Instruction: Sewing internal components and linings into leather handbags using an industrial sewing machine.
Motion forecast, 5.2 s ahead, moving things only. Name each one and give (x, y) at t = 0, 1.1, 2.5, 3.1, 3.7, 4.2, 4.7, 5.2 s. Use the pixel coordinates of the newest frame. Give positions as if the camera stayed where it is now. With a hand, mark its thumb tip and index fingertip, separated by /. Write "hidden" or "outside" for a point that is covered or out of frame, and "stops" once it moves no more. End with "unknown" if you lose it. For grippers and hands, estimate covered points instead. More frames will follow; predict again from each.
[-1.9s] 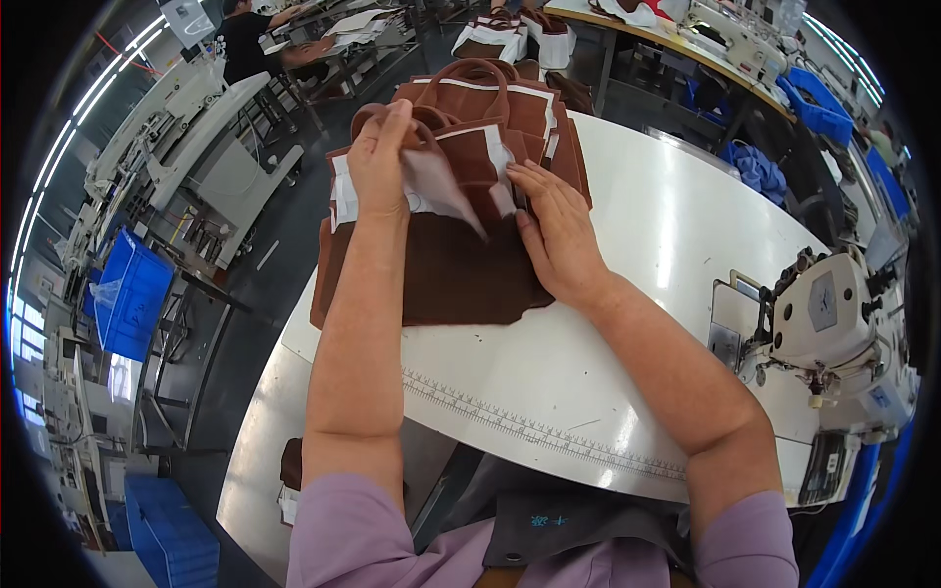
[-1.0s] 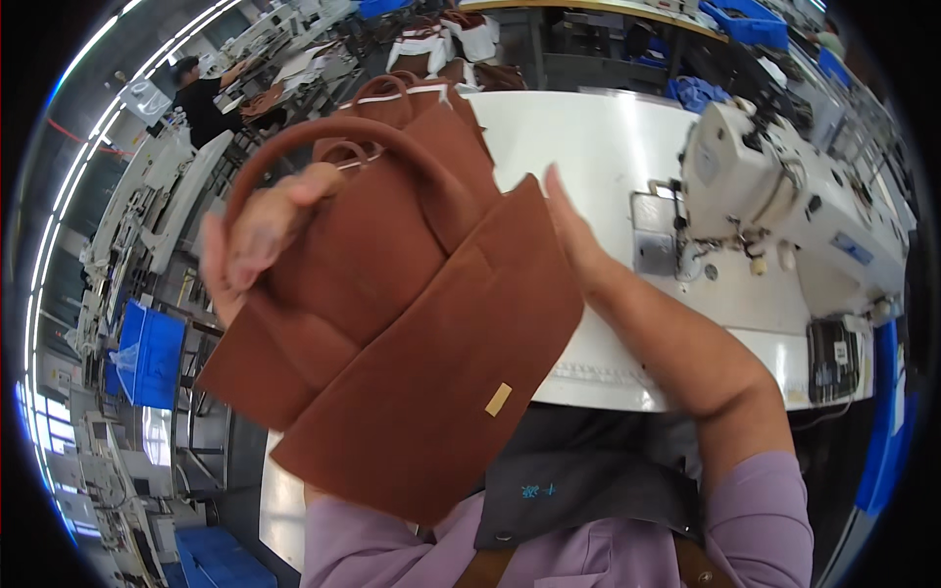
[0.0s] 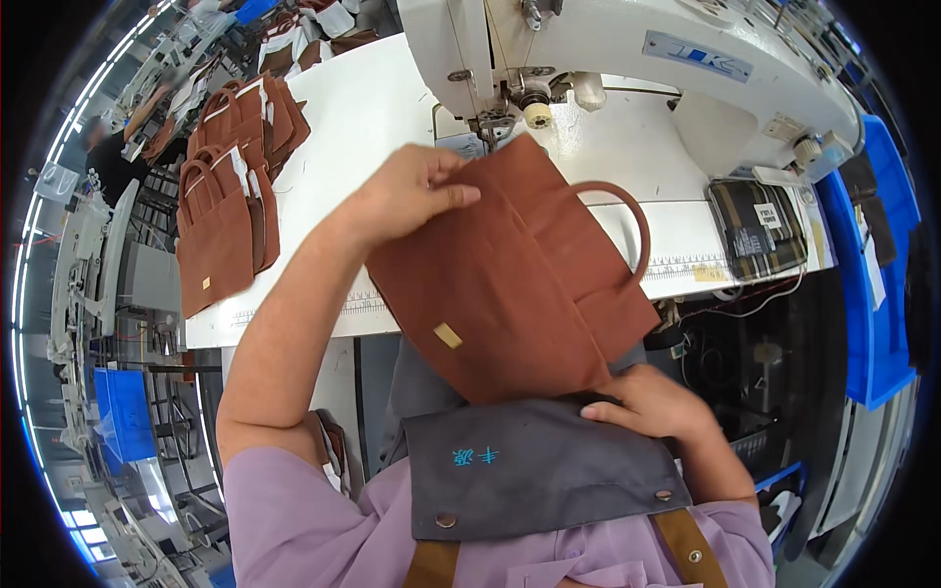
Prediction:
brown leather handbag panel with handle and white lining: (512, 287) (518, 311) (494, 326) (492, 336) (483, 351) (476, 358) (471, 367) (473, 367)
left hand: (478, 192)/(473, 191) (551, 273)/(548, 254) (474, 263)/(460, 244) (472, 288)/(463, 283) (468, 312)/(449, 316) (464, 322)/(444, 324) (458, 326)/(441, 328) (458, 331)/(441, 334)
right hand: (583, 416)/(590, 402) (542, 214)/(538, 207) (509, 257)/(507, 236) (503, 277)/(517, 271) (499, 298)/(517, 298) (501, 307)/(521, 303) (492, 313)/(516, 308) (493, 317)/(513, 311)

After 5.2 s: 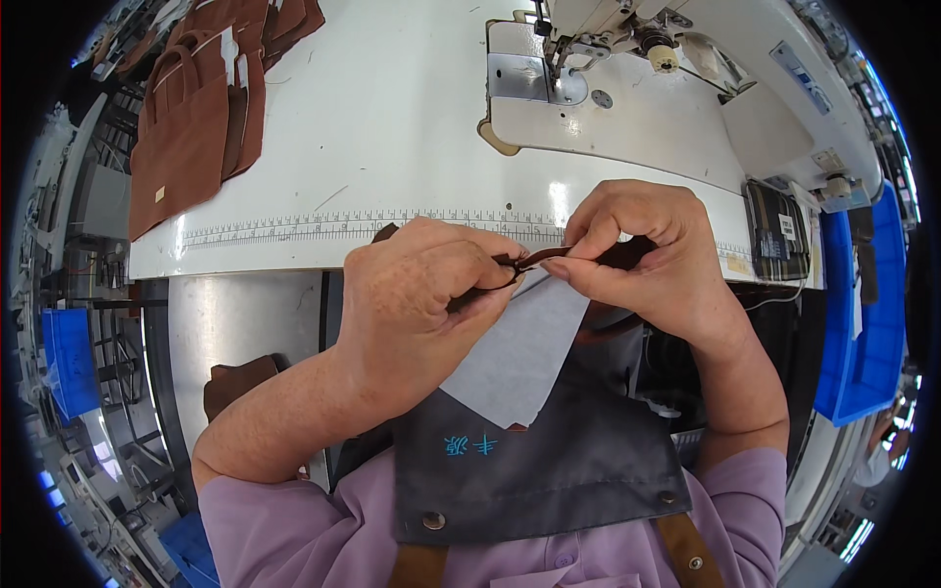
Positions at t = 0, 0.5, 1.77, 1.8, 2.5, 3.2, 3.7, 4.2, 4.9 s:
brown leather handbag panel with handle and white lining: (522, 326) (526, 319) (537, 228) (538, 227) (542, 217) (542, 216) (540, 214) (540, 210) (485, 178)
left hand: (501, 278)/(487, 279) (498, 272)/(475, 281) (549, 117)/(537, 90) (550, 111)/(540, 81) (551, 154)/(557, 112) (552, 149)/(555, 110) (547, 141)/(551, 105) (546, 137)/(548, 102) (504, 116)/(541, 89)
right hand: (557, 266)/(583, 264) (554, 263)/(591, 259) (577, 121)/(583, 121) (577, 120)/(583, 120) (580, 112)/(594, 110) (579, 113)/(595, 111) (579, 107)/(596, 110) (577, 101)/(596, 106) (588, 111)/(587, 111)

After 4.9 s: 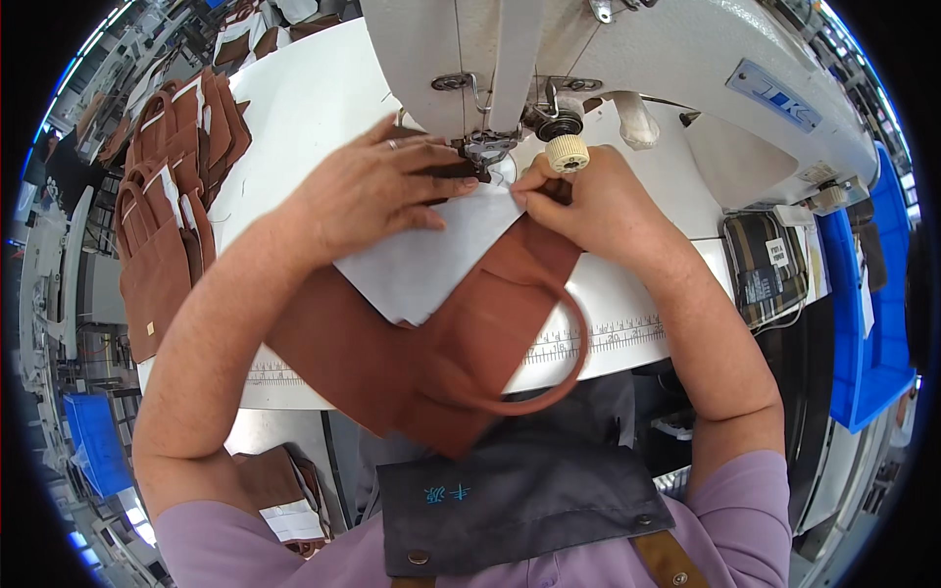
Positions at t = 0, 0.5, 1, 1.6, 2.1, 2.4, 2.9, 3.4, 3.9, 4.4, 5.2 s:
brown leather handbag panel with handle and white lining: (426, 294) (363, 223) (364, 212) (361, 211) (356, 202) (352, 194) (351, 204) (349, 206) (355, 203) (356, 200) (355, 191)
left hand: (435, 221)/(469, 180) (476, 237)/(468, 185) (472, 237)/(465, 187) (446, 197)/(458, 169) (453, 189)/(458, 184) (458, 212)/(471, 199) (453, 205)/(450, 169) (448, 204)/(456, 193) (451, 205)/(463, 199) (449, 207)/(463, 196) (457, 190)/(468, 177)
right hand: (524, 194)/(526, 189) (518, 225)/(505, 210) (519, 217)/(505, 197) (512, 210)/(499, 187) (497, 209)/(492, 182) (495, 209)/(488, 179) (494, 207)/(487, 189) (499, 204)/(492, 195) (511, 208)/(497, 197) (524, 201)/(513, 190) (514, 195)/(502, 182)

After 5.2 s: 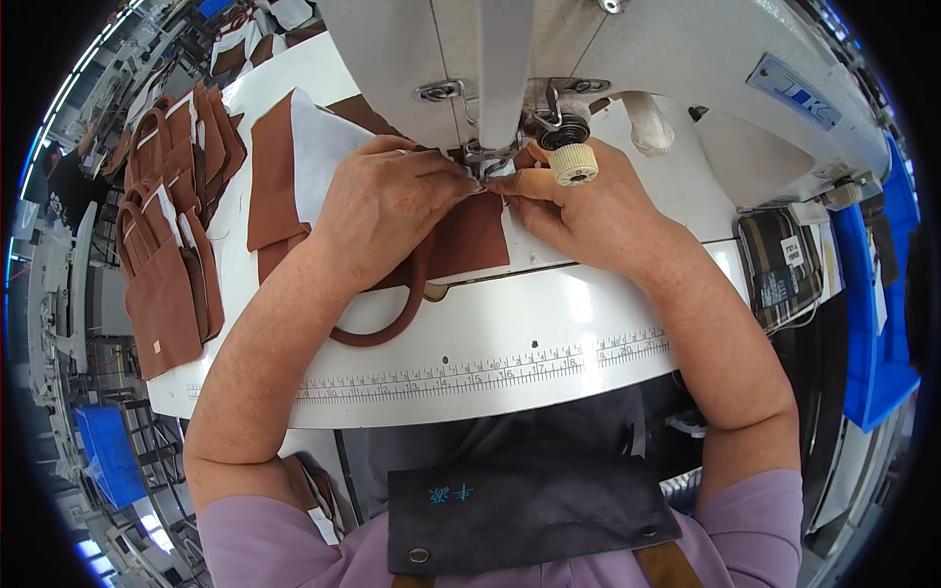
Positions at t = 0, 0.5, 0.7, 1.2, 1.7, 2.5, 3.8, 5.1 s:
brown leather handbag panel with handle and white lining: (350, 206) (352, 197) (354, 194) (351, 194) (349, 205) (342, 355) (413, 446) (395, 462)
left hand: (457, 198)/(469, 184) (456, 192)/(469, 178) (459, 188)/(463, 179) (455, 190)/(465, 182) (462, 196)/(469, 184) (113, 350)/(127, 325) (373, 403)/(338, 338) (369, 450)/(325, 444)
right hand: (518, 201)/(505, 188) (525, 176)/(542, 167) (541, 158)/(543, 162) (564, 119)/(546, 133) (558, 132)/(547, 153) (591, 366)/(553, 323) (451, 393)/(430, 408) (368, 402)/(393, 371)

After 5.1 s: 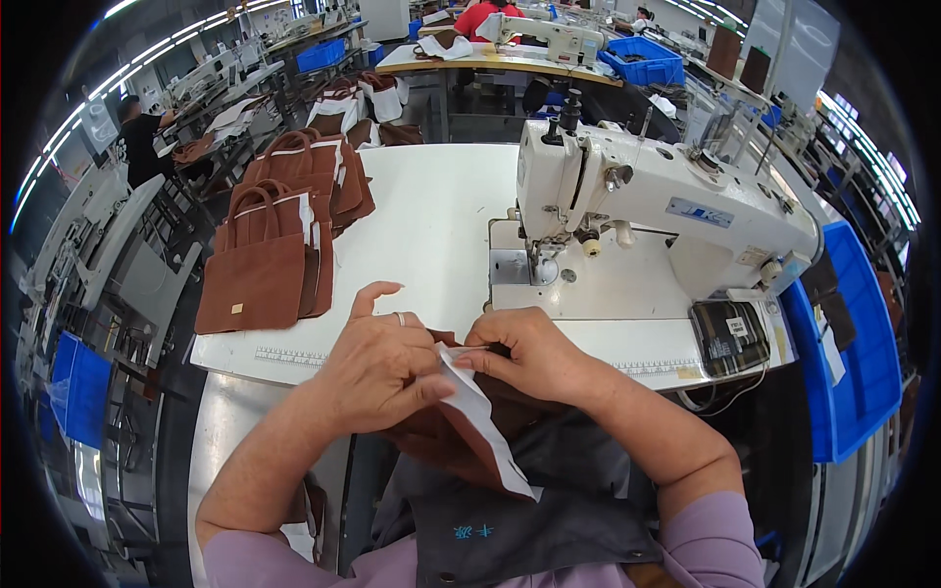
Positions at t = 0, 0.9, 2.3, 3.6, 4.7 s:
brown leather handbag panel with handle and white lining: (463, 412) (483, 428) (482, 469) (473, 457) (461, 383)
left hand: (456, 389)/(417, 389) (467, 381)/(454, 372) (452, 437)/(438, 433) (442, 435)/(439, 417) (513, 315)/(511, 314)
right hand: (459, 364)/(475, 354) (497, 376)/(504, 371) (493, 438)/(507, 437) (486, 425)/(482, 421) (521, 344)/(526, 336)

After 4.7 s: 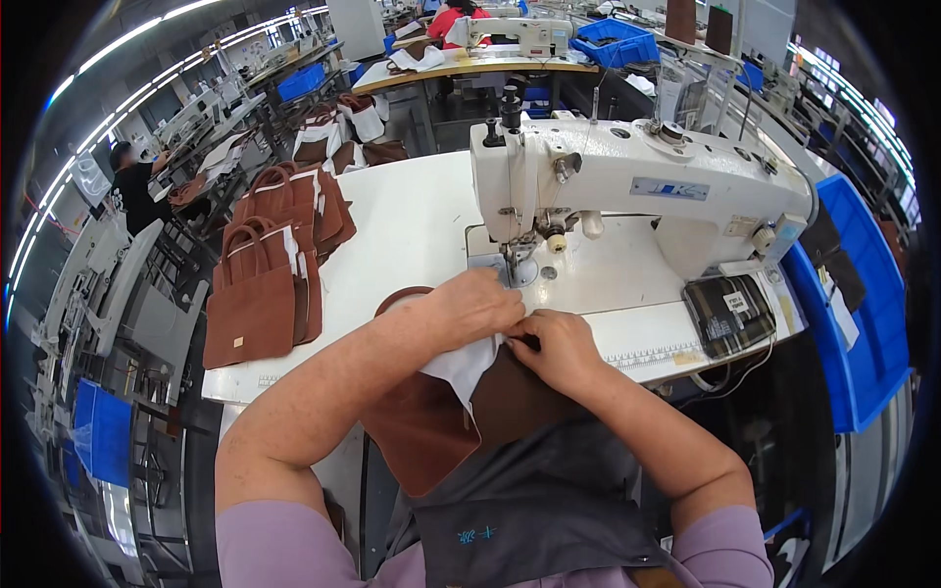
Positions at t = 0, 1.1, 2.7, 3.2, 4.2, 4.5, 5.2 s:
brown leather handbag panel with handle and white lining: (456, 390) (464, 378) (467, 336) (465, 328) stops
left hand: (501, 317)/(498, 316) (523, 302)/(522, 301) (500, 302)/(509, 280) (497, 296)/(505, 274) (493, 287)/(507, 268) stops
right hand: (512, 345)/(517, 337) (543, 353)/(534, 333) (526, 314)/(518, 302) (526, 311)/(516, 293) (524, 302)/(516, 286) (525, 302)/(516, 284) (533, 304)/(523, 290)

